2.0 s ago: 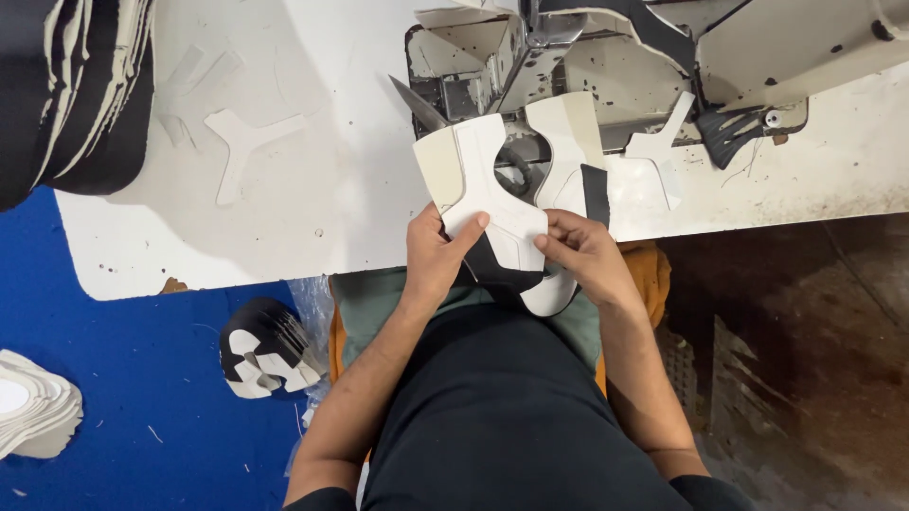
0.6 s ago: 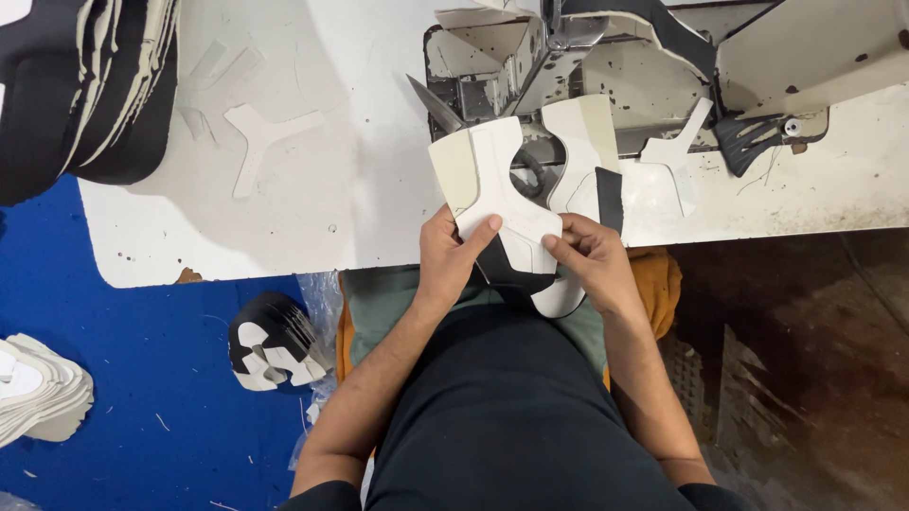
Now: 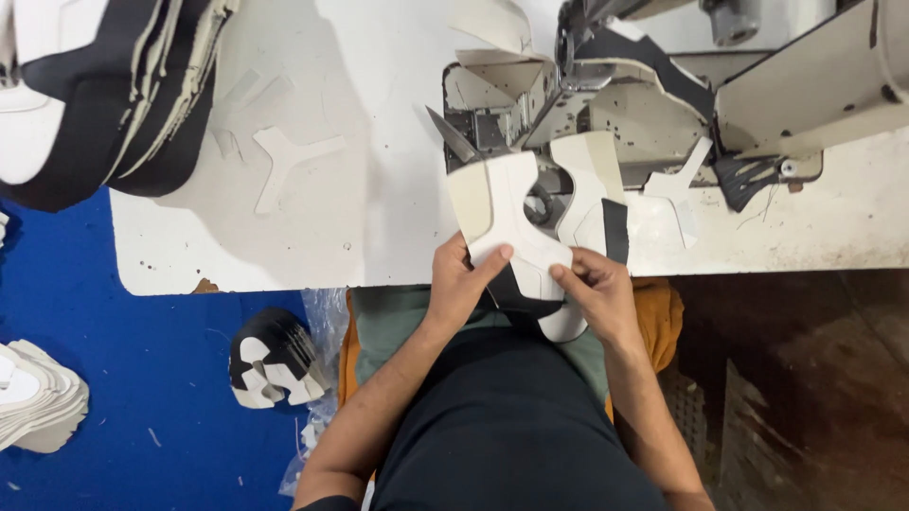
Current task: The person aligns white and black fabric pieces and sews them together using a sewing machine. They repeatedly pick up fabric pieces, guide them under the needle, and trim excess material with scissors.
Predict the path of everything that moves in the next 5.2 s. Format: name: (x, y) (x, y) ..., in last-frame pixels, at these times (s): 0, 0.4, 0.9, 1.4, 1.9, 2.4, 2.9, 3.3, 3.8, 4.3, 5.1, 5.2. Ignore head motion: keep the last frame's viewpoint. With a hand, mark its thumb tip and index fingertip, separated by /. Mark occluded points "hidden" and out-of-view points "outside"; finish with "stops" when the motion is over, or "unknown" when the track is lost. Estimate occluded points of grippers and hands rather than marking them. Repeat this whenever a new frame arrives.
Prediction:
black and white shoe upper: (540, 238) (545, 246) (543, 249) (548, 250) (570, 216) (570, 202) (574, 186) (571, 193) (565, 177) (526, 157) (516, 169) (514, 168)
white Y-shaped fabric piece: (511, 230) (517, 245) (516, 246) (520, 243) (556, 186) (558, 158) (563, 142) (562, 149) (565, 110) (556, 92) (556, 100) (558, 99)
left hand: (504, 245)/(504, 232) (499, 218)/(493, 199) (483, 216)/(483, 204) (490, 212)/(489, 205) (553, 123)/(548, 121) (556, 88)/(554, 77) (552, 117)/(540, 90) (547, 144)/(545, 122) (546, 77)/(549, 72) (553, 21)/(557, 20) (550, 82)/(527, 55) (549, 87)/(525, 58)
right hand: (554, 269)/(551, 258) (555, 278)/(554, 269) (552, 280)/(551, 269) (558, 281)/(557, 277) (597, 238)/(593, 239) (606, 211)/(601, 213) (608, 195)/(608, 212) (607, 203)/(605, 213) (610, 162)/(613, 182) (567, 141)/(568, 161) (556, 117)/(547, 131) (557, 114)/(547, 129)

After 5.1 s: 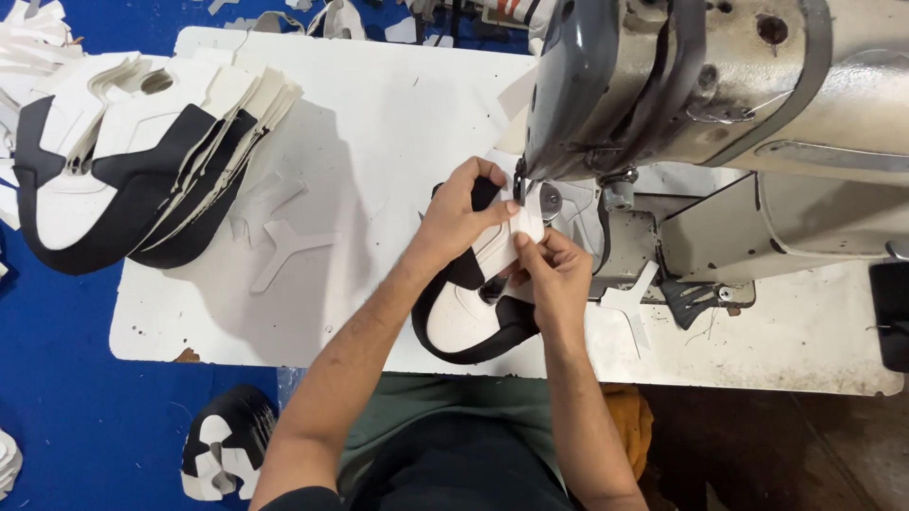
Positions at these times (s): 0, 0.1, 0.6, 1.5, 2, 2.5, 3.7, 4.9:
black and white shoe upper: (493, 267) (492, 266) (494, 265) (487, 250) (514, 250) (541, 245) (530, 244) (530, 244)
black and white shoe upper: (584, 198) (584, 198) (584, 198) (584, 198) (584, 198) (584, 198) (448, 117) (297, 182)
white Y-shaped fabric piece: (523, 219) (524, 217) (524, 219) (526, 206) (504, 178) (504, 183) (465, 212) (465, 212)
black-handled scissors: (435, 245) (435, 245) (435, 245) (435, 245) (435, 245) (435, 245) (435, 245) (423, 335)
left hand: (514, 208)/(499, 186) (514, 211)/(497, 187) (515, 220)/(494, 191) (514, 199)/(500, 171) (500, 213)/(487, 190) (517, 234)/(509, 209) (416, 134)/(396, 142) (354, 263)/(321, 246)
right hand: (520, 233)/(513, 242) (520, 231)/(514, 241) (536, 250)/(519, 249) (526, 211)/(508, 243) (593, 225)/(577, 226) (852, 263)/(895, 241) (511, 332)/(517, 307) (414, 356)/(438, 327)

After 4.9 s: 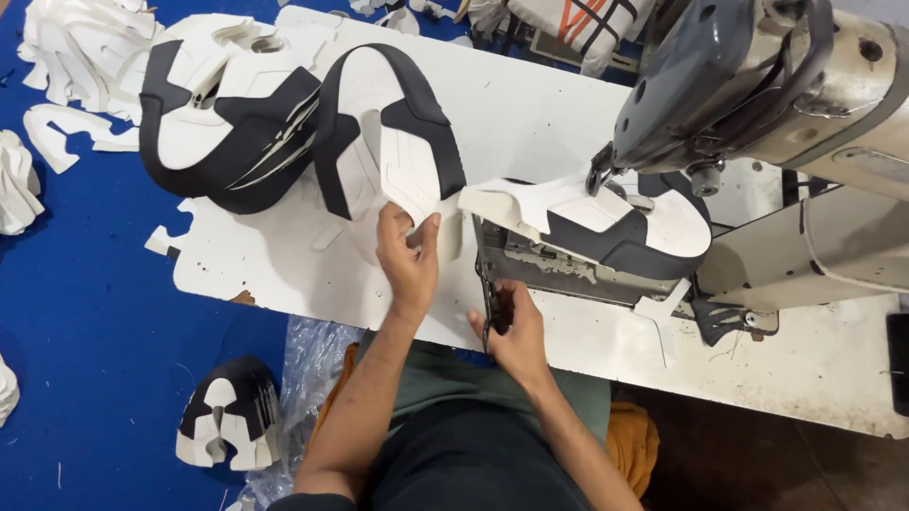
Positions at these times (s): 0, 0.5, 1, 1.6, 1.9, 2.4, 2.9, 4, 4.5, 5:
black and white shoe upper: (596, 224) (596, 224) (596, 224) (616, 199) (612, 194) (620, 184) (604, 175) (603, 172) stops
white Y-shaped fabric piece: (537, 197) (537, 197) (537, 197) (596, 204) (595, 210) (599, 206) (602, 199) (601, 196) (602, 198) (607, 192)
black-handled scissors: (489, 291) (488, 279) (501, 279) (649, 231) stops
left hand: (436, 217)/(409, 198) (432, 217)/(405, 195) (406, 173)/(379, 147) (583, 224)/(568, 204) (590, 235)/(580, 198) (596, 230)/(588, 192) (606, 214)/(596, 178) (605, 208)/(593, 169) (604, 216)/(594, 173) (611, 205)/(602, 169)
right hand: (472, 313)/(496, 291) (473, 315)/(500, 290) (482, 310)/(498, 296) (649, 251)/(656, 226) (631, 230)/(641, 207) (620, 234)/(629, 212) (630, 213)/(634, 196) (638, 194)/(636, 181) stops

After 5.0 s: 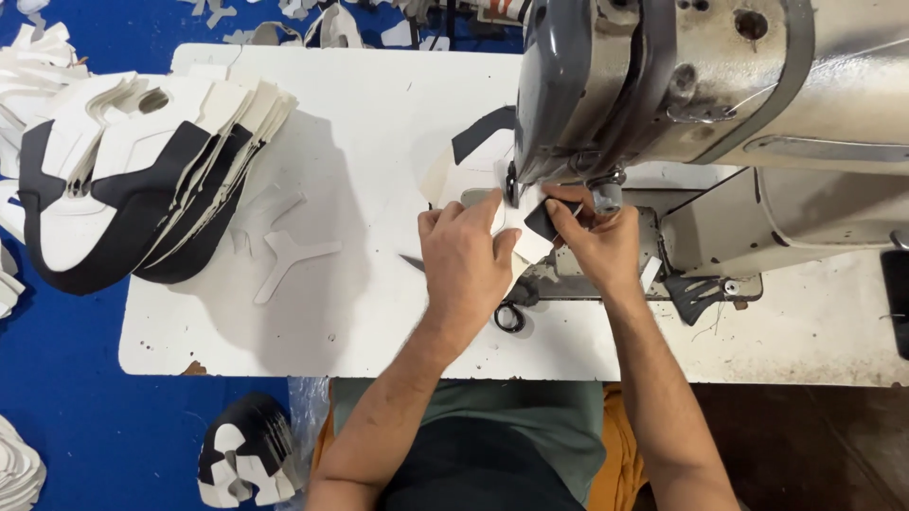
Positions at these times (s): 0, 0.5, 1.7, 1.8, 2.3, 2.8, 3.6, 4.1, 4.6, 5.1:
black and white shoe upper: (500, 190) (502, 195) (497, 194) (499, 195) (495, 193) (498, 194) (538, 212) (547, 219) (549, 214) (544, 205)
white Y-shaped fabric piece: (511, 219) (507, 222) (497, 217) (499, 215) (494, 216) (498, 214) (494, 180) (495, 184) (498, 184) (494, 160)
left hand: (518, 233)/(500, 194) (525, 249)/(499, 197) (503, 244)/(508, 238) (508, 244)/(512, 237) (509, 240)/(514, 235) (512, 232)/(522, 232) (490, 213)/(485, 203) (502, 234)/(499, 228) (501, 215)/(506, 220) (502, 199)/(503, 207)
right hand: (552, 203)/(547, 190) (555, 198)/(550, 187) (549, 201)/(550, 189) (549, 198)/(551, 187) (546, 201)/(547, 186) (548, 197)/(549, 182) (542, 224)/(553, 215) (544, 223)/(553, 215) (546, 228)/(556, 218) (572, 246)/(583, 205)

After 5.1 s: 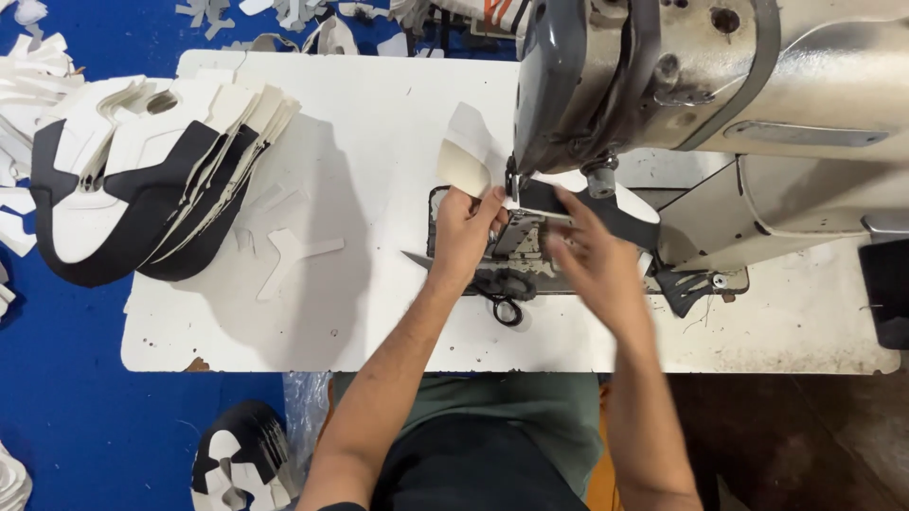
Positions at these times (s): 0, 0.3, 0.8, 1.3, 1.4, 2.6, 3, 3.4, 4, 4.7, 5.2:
black and white shoe upper: (114, 176) (114, 176) (114, 176) (128, 167) (98, 169) (496, 298) (502, 310) (506, 311) (510, 310) (502, 311) (500, 309)
white Y-shaped fabric piece: (291, 251) (291, 251) (291, 251) (291, 251) (291, 251) (291, 251) (345, 266) (474, 290) stops
left hand: (501, 186)/(502, 195) (503, 181)/(502, 190) (388, 216)/(383, 202) (106, 172)/(20, 188) (105, 167)/outside (298, 249)/(278, 226) (340, 279)/(334, 265) (447, 299)/(446, 286) (456, 297)/(445, 283) (454, 313)/(453, 307) (451, 314)/(449, 308)
right hand: (567, 227)/(577, 190) (818, 215)/(866, 210) (699, 295)/(708, 269) (505, 366)/(489, 358) (492, 371)/(477, 364) (493, 326)/(498, 304) (502, 325)/(499, 312) (518, 326)/(509, 316) (521, 319)/(511, 312) (515, 321)/(510, 312) (513, 321)/(512, 313)

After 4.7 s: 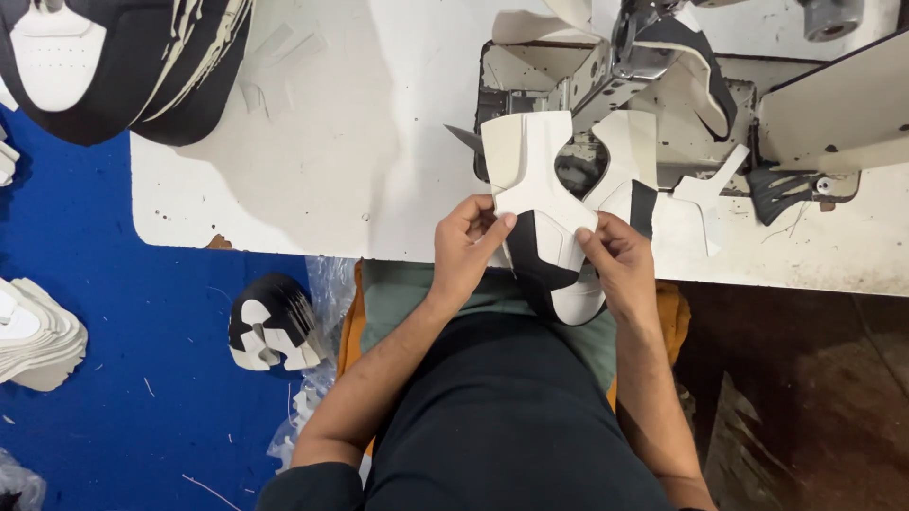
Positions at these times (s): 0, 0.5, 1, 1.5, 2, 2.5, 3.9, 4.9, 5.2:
left hand: (512, 215)/(509, 207) (508, 217)/(505, 209) (508, 218)/(505, 209) (540, 210)/(535, 192) (537, 211)/(531, 195) (542, 237)/(521, 196) (512, 208)/(517, 208) (533, 221)/(531, 212) (535, 222)/(534, 210)
right hand: (582, 229)/(575, 217) (579, 229)/(576, 218) (580, 228)/(576, 217) (580, 231)/(577, 221) (618, 224)/(580, 222) (573, 232)/(574, 214) (570, 237)/(570, 224) (578, 247)/(571, 234) (578, 246)/(574, 235)

